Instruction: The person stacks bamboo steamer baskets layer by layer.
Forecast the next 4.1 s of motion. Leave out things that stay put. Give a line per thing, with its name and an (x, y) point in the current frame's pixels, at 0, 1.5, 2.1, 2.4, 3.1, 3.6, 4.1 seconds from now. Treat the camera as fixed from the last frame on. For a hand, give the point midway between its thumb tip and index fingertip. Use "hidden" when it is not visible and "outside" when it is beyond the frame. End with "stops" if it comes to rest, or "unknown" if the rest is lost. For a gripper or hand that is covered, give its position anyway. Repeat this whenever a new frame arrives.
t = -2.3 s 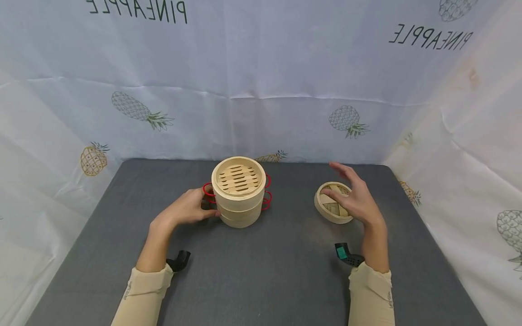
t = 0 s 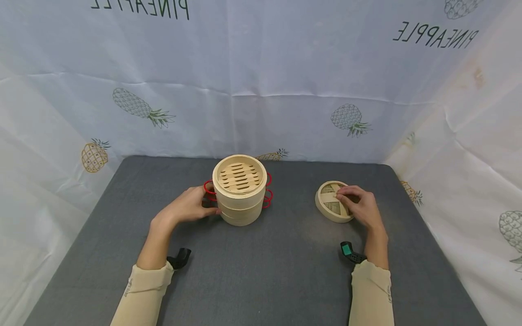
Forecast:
woven bamboo steamer lid: (335, 201) (326, 192) (322, 183) (320, 179) (308, 171) (301, 167) (293, 166)
right hand: (339, 197) (333, 189) (329, 179) (328, 175) (315, 167) (309, 163) (299, 161)

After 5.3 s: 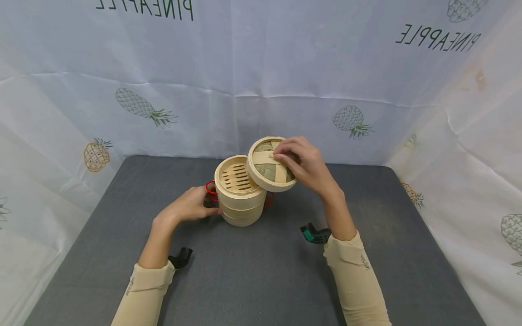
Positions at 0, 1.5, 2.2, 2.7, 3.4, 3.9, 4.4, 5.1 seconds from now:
woven bamboo steamer lid: (272, 163) (249, 166) (241, 169) stops
right hand: (275, 158) (250, 159) (241, 163) (239, 164) stops

